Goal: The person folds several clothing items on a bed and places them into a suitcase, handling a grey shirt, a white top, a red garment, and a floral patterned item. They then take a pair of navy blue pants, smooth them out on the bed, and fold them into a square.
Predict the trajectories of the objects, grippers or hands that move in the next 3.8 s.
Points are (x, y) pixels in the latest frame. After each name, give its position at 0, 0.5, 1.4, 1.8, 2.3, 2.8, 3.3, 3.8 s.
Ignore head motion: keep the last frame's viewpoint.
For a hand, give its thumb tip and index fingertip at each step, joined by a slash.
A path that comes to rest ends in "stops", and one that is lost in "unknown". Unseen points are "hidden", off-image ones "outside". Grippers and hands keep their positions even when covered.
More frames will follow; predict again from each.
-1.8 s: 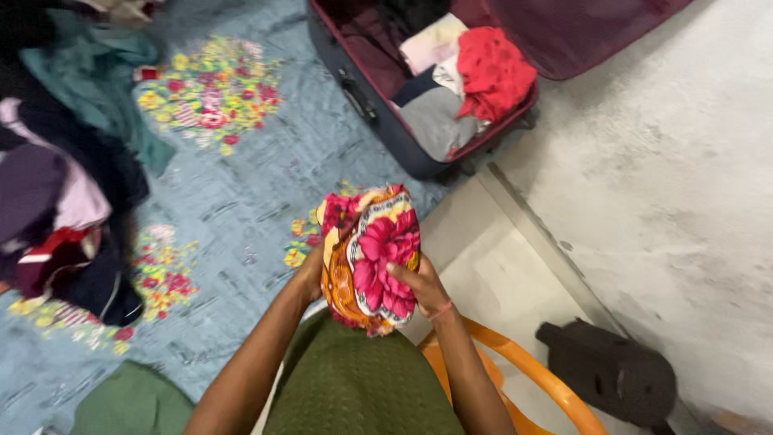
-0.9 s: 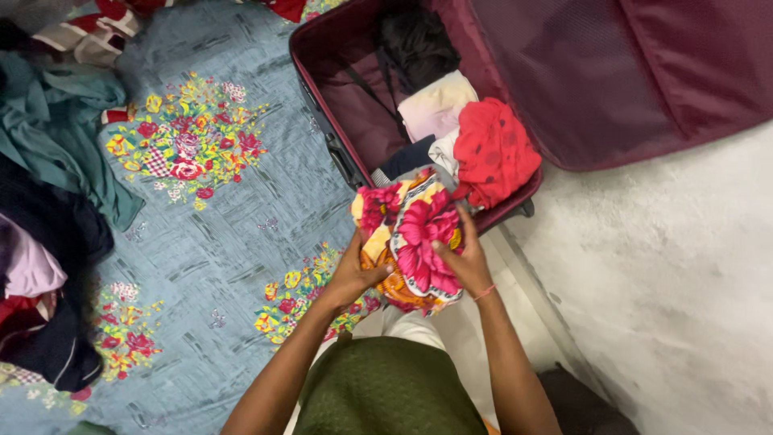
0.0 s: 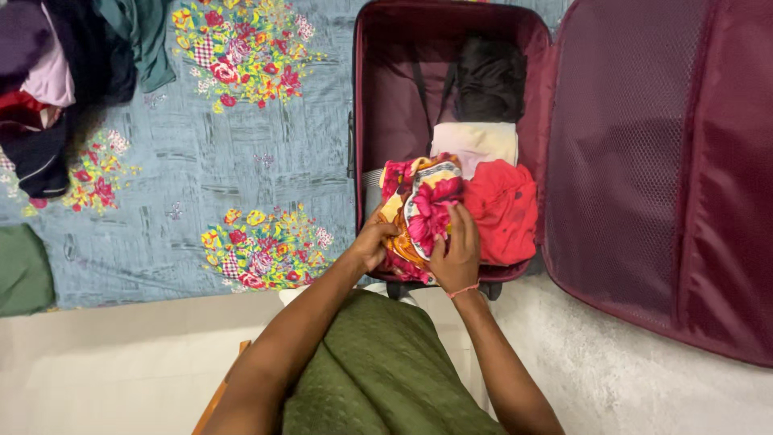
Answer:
pink and orange floral cloth: (420, 215) (415, 207) (422, 208) (405, 213) stops
folded green garment: (22, 271) (22, 271) (22, 271) (22, 271) (22, 271) (22, 271) (22, 271) (88, 306)
left hand: (398, 232)/(401, 197) (409, 238)/(425, 199) (393, 258)/(409, 228) (327, 316)/(321, 284) (131, 415)/(70, 406) outside outside (7, 358)/outside
right hand: (440, 237)/(451, 206) (427, 239)/(431, 210) (441, 241)/(445, 212) (336, 299)/(328, 278) (120, 412)/(76, 400) (14, 414)/outside outside (11, 330)/(43, 294)

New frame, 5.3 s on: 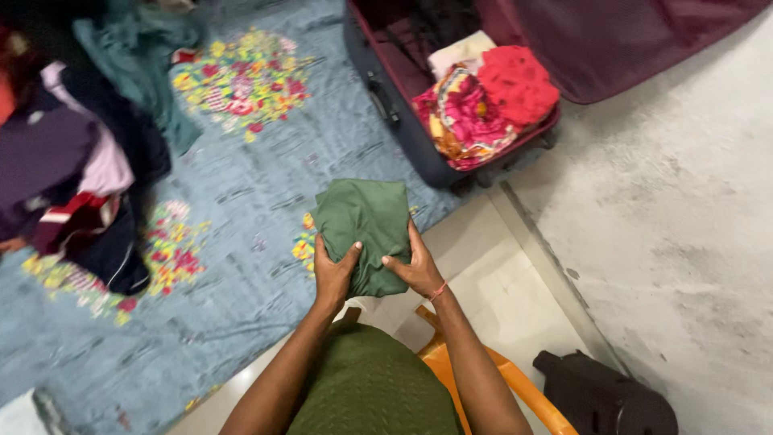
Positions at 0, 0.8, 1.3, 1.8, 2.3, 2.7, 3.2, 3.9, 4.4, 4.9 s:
folded green garment: (364, 234) (432, 119) (442, 31) (415, 55) (426, 71) stops
folded light blue jeans: (30, 417) (30, 417) (30, 417) (30, 417) (30, 417) (30, 417) (30, 417) (30, 417) (30, 417) outside
left hand: (359, 243)/(337, 225) (429, 116)/(407, 105) (434, 40)/(407, 26) (442, 66)/(409, 48) (471, 127)/(445, 104) (402, 253)/(365, 254) (316, 388)/(274, 422) outside outside outside
right hand: (382, 259)/(404, 209) (453, 130)/(472, 94) (462, 34)/(466, 8) (435, 69)/(432, 48) (472, 81)/(464, 69) (389, 231)/(372, 223) (310, 343)/(292, 343) outside (109, 419)/(113, 390) outside/(99, 412)

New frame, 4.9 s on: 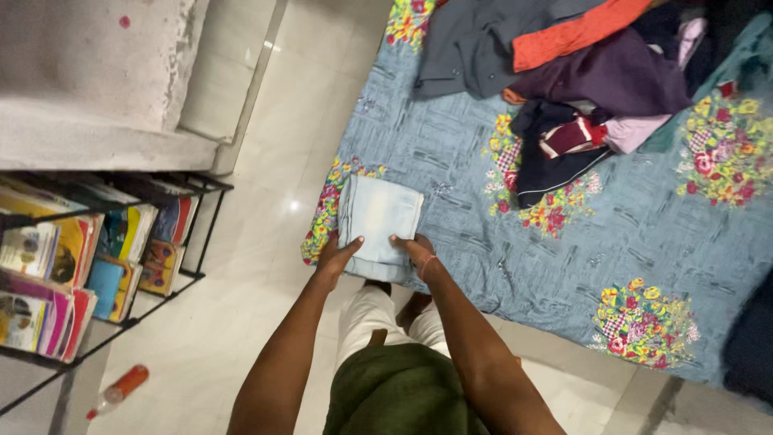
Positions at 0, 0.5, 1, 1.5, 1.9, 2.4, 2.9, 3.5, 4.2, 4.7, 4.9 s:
folded light blue jeans: (380, 226) (435, 265) (623, 357) (766, 422) outside outside outside outside outside stops
left hand: (362, 240)/(352, 228) (412, 283)/(404, 263) (602, 368)/(584, 338) (757, 417)/(736, 386) outside outside outside outside outside outside outside
right hand: (391, 238)/(398, 235) (453, 284)/(455, 268) (642, 388)/(634, 368) outside/(767, 432) outside outside outside outside outside outside outside

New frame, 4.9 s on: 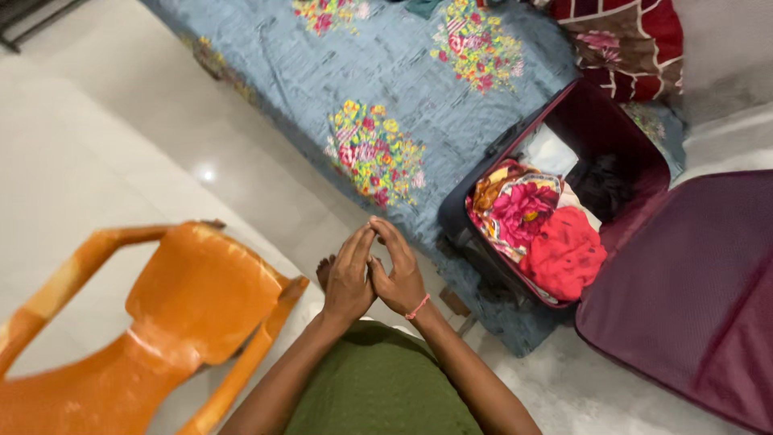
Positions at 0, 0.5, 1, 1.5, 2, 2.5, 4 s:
orange plastic chair: (181, 320) (181, 320) (181, 320) (181, 320) (181, 320) (181, 320) (212, 269)
left hand: (370, 259)/(371, 226) (353, 366)/(342, 334) outside outside outside outside outside
right hand: (375, 258)/(375, 220) (355, 359)/(343, 329) outside outside outside outside (86, 427)/(87, 387)

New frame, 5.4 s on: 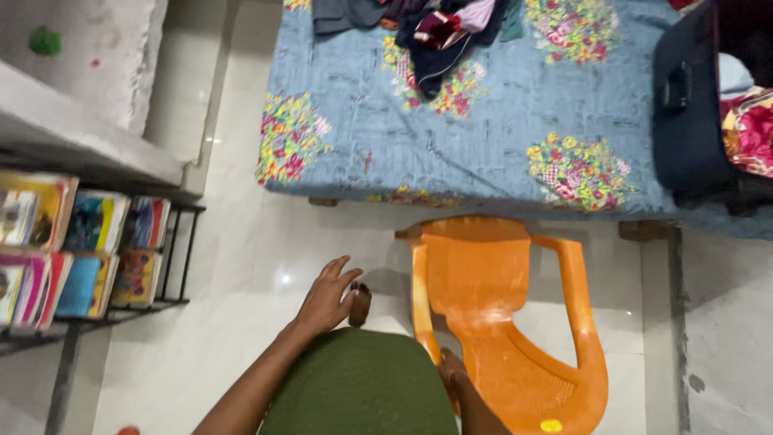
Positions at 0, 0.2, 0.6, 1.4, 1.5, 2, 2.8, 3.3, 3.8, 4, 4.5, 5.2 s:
orange plastic chair: (495, 314) (490, 331) (490, 331) (490, 331) (490, 331) (490, 331) (490, 331) hidden hidden hidden hidden hidden
navy pants with white piping: (432, 63) (432, 63) (432, 63) (432, 63) (432, 63) (432, 63) (457, 82) (469, 104) (485, 104) (488, 104) (502, 124) (497, 125)
red, maroon and white patterned cloth: (436, 28) (436, 28) (436, 28) (436, 28) (436, 28) (436, 28) (436, 28) (480, 73) (490, 76) (486, 74) (501, 90) (497, 89)
lilac garment: (476, 13) (476, 13) (476, 13) (476, 13) (476, 13) (476, 13) (489, 41) (498, 60) (501, 59) (499, 55) (511, 65) (503, 56)
left hand: (354, 292)/(359, 270) (364, 264)/(374, 244) (399, 170)/(411, 155) (485, 87)/(494, 69) (496, 78)/(502, 60) (484, 84)/(485, 71) (475, 114)/(472, 107) (491, 136)/(487, 132) (503, 144)/(508, 135) (488, 128)/(484, 115) (491, 149)/(490, 137) (491, 147)/(489, 136)
right hand: (421, 356)/(436, 340) (436, 335)/(435, 343) (438, 257)/(449, 258) (508, 121)/(514, 105) (513, 119)/(517, 102) (509, 113)/(508, 98) (512, 132)/(511, 118) (514, 130)/(516, 111) (515, 131)/(509, 124) (524, 126)/(525, 125) (541, 148)/(529, 147) (532, 124)/(527, 131)

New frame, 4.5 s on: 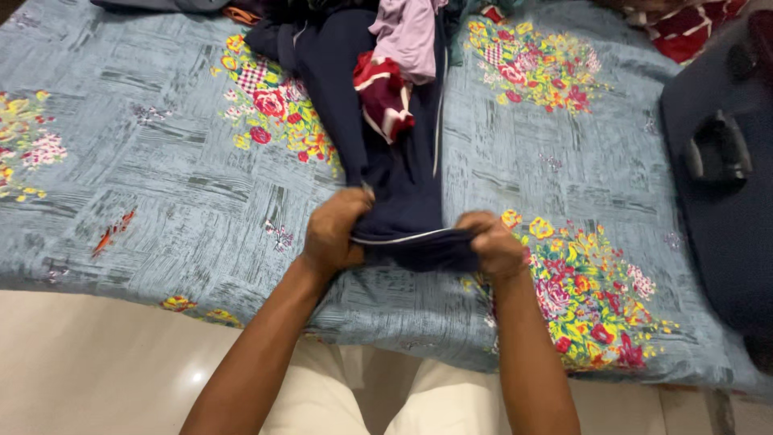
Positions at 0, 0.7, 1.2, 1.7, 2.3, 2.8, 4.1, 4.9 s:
navy pants with white piping: (396, 181) (396, 183) (412, 189) (396, 180) (440, 223) (599, 267) (429, 262) (423, 246)
red, maroon and white patterned cloth: (383, 97) (386, 104) (409, 111) (409, 111) (407, 124) (506, 154) (506, 154) (477, 8)
lilac garment: (406, 39) (406, 42) (413, 47) (413, 47) (427, 45) (384, 82) stops
left hand: (372, 231)/(369, 204) (382, 225)/(382, 204) (305, 175)/(307, 171) (349, 194)/(307, 142) (503, 356)/(529, 322) (462, 204)/(443, 146) (367, 359)/(380, 351) (373, 189)/(377, 175)
right hand: (478, 243)/(456, 237) (465, 192)/(458, 205) (521, 190)/(538, 172) (449, 216)/(457, 211) (461, 261)/(442, 241) (522, 285)/(517, 262) (535, 209)/(542, 183) outside

